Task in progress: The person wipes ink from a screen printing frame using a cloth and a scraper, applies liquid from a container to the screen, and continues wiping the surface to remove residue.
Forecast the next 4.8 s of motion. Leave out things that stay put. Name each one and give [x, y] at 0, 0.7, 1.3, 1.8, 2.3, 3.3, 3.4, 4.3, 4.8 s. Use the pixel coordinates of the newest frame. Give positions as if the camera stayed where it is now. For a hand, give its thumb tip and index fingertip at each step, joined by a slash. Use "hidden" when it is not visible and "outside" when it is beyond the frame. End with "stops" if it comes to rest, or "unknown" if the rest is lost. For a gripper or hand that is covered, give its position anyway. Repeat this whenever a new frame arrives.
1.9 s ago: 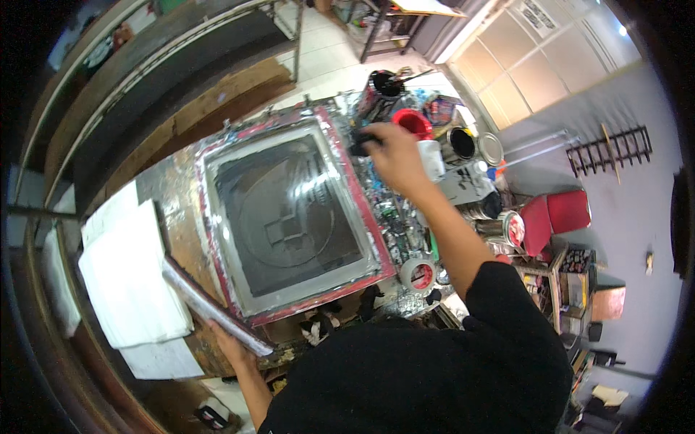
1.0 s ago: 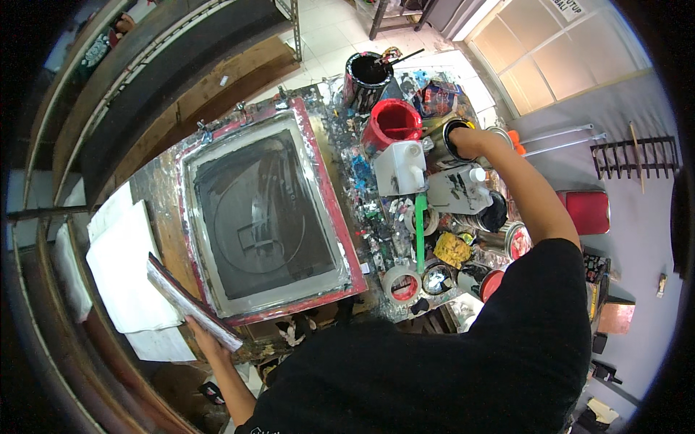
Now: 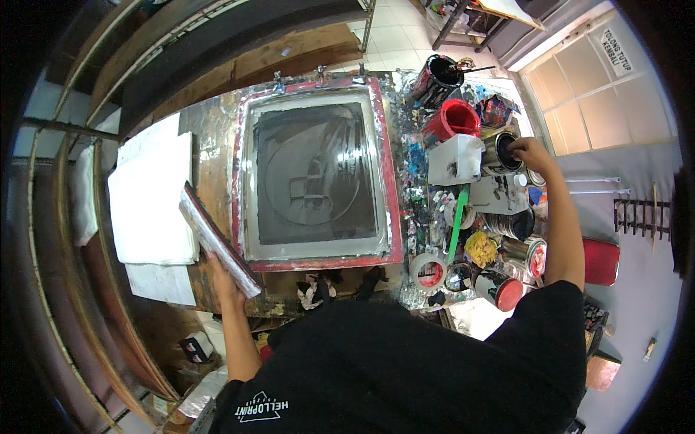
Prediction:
small black cloth: [510, 153] [361, 202] [310, 166] [280, 196] [274, 231] [281, 232] [303, 161] [324, 201] [314, 228]
left hand: [210, 254]/[224, 246] [212, 252]/[233, 242] [211, 257]/[233, 249] [211, 258]/[233, 250] [211, 260]/[232, 253] [212, 260]/[235, 256] [213, 258]/[237, 254] [213, 254]/[235, 246] [213, 252]/[234, 242]
right hand: [516, 155]/[509, 149] [380, 210]/[373, 201] [323, 169]/[312, 166] [294, 198]/[284, 196] [290, 231]/[280, 233] [296, 230]/[285, 230] [314, 166]/[308, 165] [339, 209]/[330, 201] [325, 231]/[315, 226]

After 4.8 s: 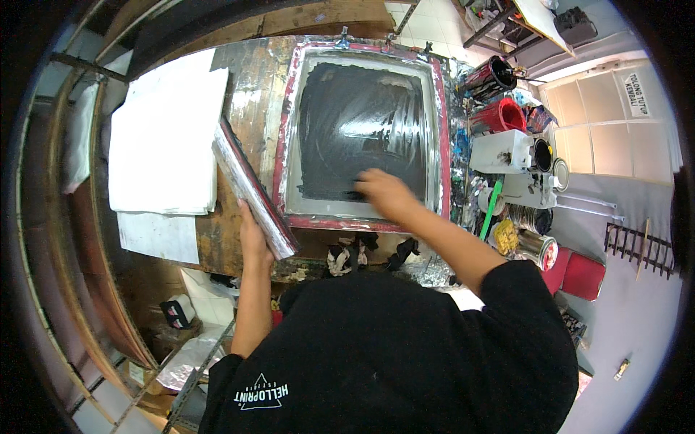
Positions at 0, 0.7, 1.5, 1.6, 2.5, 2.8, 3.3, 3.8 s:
ink-stained squeegee: [252, 189] [252, 194] [249, 192] [248, 195] [263, 189] [273, 184] [277, 178] [277, 171]
small black cloth: [357, 189] [407, 189] [356, 90] [373, 90] [354, 73] [302, 97] [285, 100] [302, 152]
left hand: [239, 201]/[263, 194] [240, 206]/[259, 199] [236, 201]/[256, 197] [236, 206]/[255, 201] [248, 205]/[267, 202] [257, 201]/[275, 206] [263, 192]/[274, 202] [266, 187]/[265, 192]
right hand: [369, 194]/[359, 187] [418, 192]/[408, 186] [369, 92]/[367, 90] [383, 92]/[380, 90] [359, 73]/[353, 70] [310, 100]/[302, 93] [290, 98]/[286, 95] [299, 151]/[308, 150]

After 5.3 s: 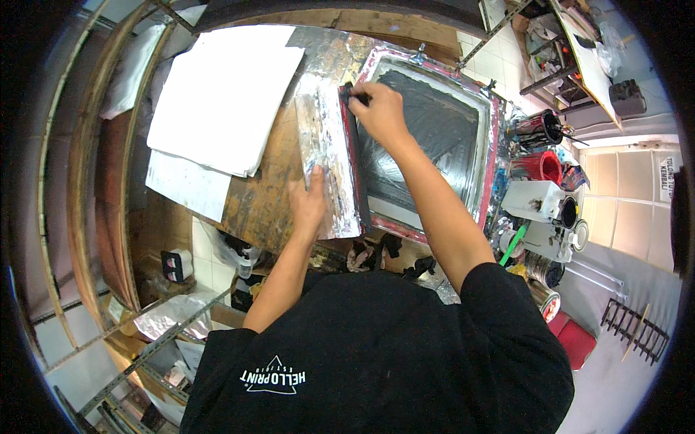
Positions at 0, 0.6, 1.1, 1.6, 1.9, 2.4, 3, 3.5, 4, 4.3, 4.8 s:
ink-stained squeegee: [331, 157] [323, 159] [320, 164] [317, 166] [314, 170] [314, 172] [313, 175] [315, 170] stops
small black cloth: [352, 94] [443, 191] [461, 124] [432, 105] [440, 106] [462, 119] [440, 111] [466, 115] [367, 114] [409, 119] [450, 134]
left hand: [318, 169]/[315, 178] [304, 169]/[317, 175] [301, 169]/[316, 176] [299, 173]/[312, 181] [295, 177]/[311, 185] [294, 180]/[308, 183] [294, 183]/[307, 186] [295, 179]/[311, 182] stops
right hand: [355, 100]/[356, 91] [442, 196]/[443, 186] [459, 133]/[455, 128] [437, 110]/[432, 108] [441, 110]/[438, 109] [463, 119]/[463, 121] [448, 108]/[447, 109] [472, 116]/[470, 116] [379, 121]/[371, 116] [414, 128]/[412, 128] [454, 143]/[447, 134]

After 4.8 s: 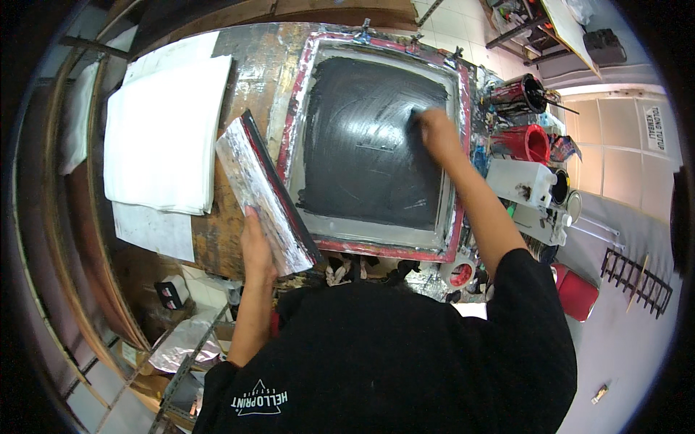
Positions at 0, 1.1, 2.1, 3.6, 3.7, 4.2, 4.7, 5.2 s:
ink-stained squeegee: [265, 195] [265, 194] [266, 198] [263, 191] [264, 189] [254, 184] stops
small black cloth: [415, 117] [432, 157] [431, 96] [426, 171] [426, 173] [381, 182] [395, 196] [395, 196]
left hand: [247, 210]/[267, 204] [247, 209]/[268, 205] [246, 213]/[266, 207] [243, 203]/[260, 195] [243, 203]/[261, 195] [239, 195]/[259, 187] [236, 194]/[251, 187] [236, 198]/[249, 189]
right hand: [421, 127]/[411, 118] [439, 170]/[433, 161] [437, 96]/[435, 95] [422, 181]/[418, 178] [424, 185]/[421, 182] [379, 192]/[378, 186] [574, 211]/[581, 199] [540, 188]/[561, 163]

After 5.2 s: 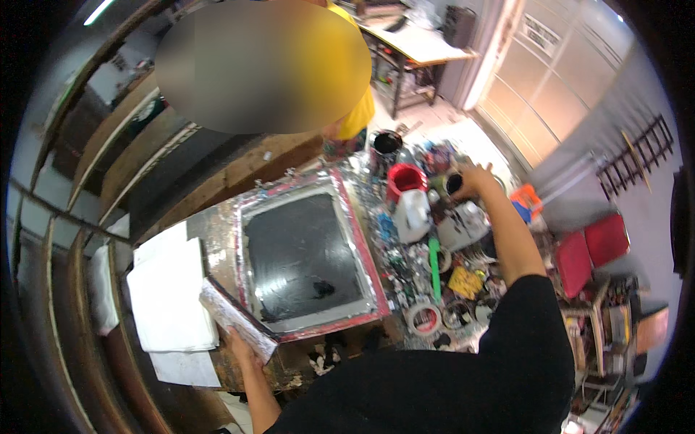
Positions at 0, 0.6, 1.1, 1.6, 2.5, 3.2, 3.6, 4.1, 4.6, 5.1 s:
ink-stained squeegee: [237, 320] [241, 318] [240, 320] [239, 318] [244, 314] [248, 309] [249, 311] stops
open metal can with yellow-stained rim: [450, 184] [450, 183] [445, 178] [450, 174] [320, 213] [229, 223] [208, 209] [199, 211] [202, 196] [203, 187]
left hand: [227, 329]/[238, 324] [232, 327]/[249, 324] [230, 327]/[247, 325] [227, 327]/[242, 324] [233, 325]/[248, 321] [240, 322]/[251, 320] stops
right hand: [449, 203]/[455, 166] [449, 203]/[457, 164] [446, 194]/[456, 164] [449, 187]/[463, 159] [351, 238]/[317, 160] [256, 239]/[221, 178] [219, 214]/[199, 156] [202, 215]/[188, 159] [203, 201]/[197, 144] [201, 195]/[205, 138]

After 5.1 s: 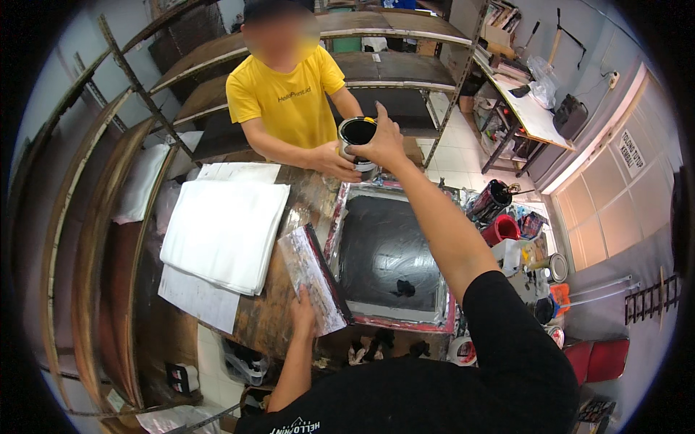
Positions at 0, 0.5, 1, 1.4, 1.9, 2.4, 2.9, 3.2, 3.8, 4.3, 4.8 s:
small black cloth: [404, 289] [404, 289] [402, 287] [402, 284] [426, 221] [406, 251] [380, 287] [387, 282] [363, 294] [424, 271] [349, 205]
open metal can with yellow-stained rim: [358, 144] [349, 131] [349, 131] [349, 131] [349, 131] [349, 131] hidden hidden hidden hidden hidden
right hand: [352, 149]/[380, 105] [414, 188]/[425, 164] [412, 294]/[410, 285] [411, 286]/[407, 287] [429, 224]/[429, 226] [399, 214]/[399, 213] [387, 291]/[383, 289] [390, 286]/[389, 286] [372, 297]/[370, 295] [434, 273]/[431, 272] [360, 208]/[359, 209]

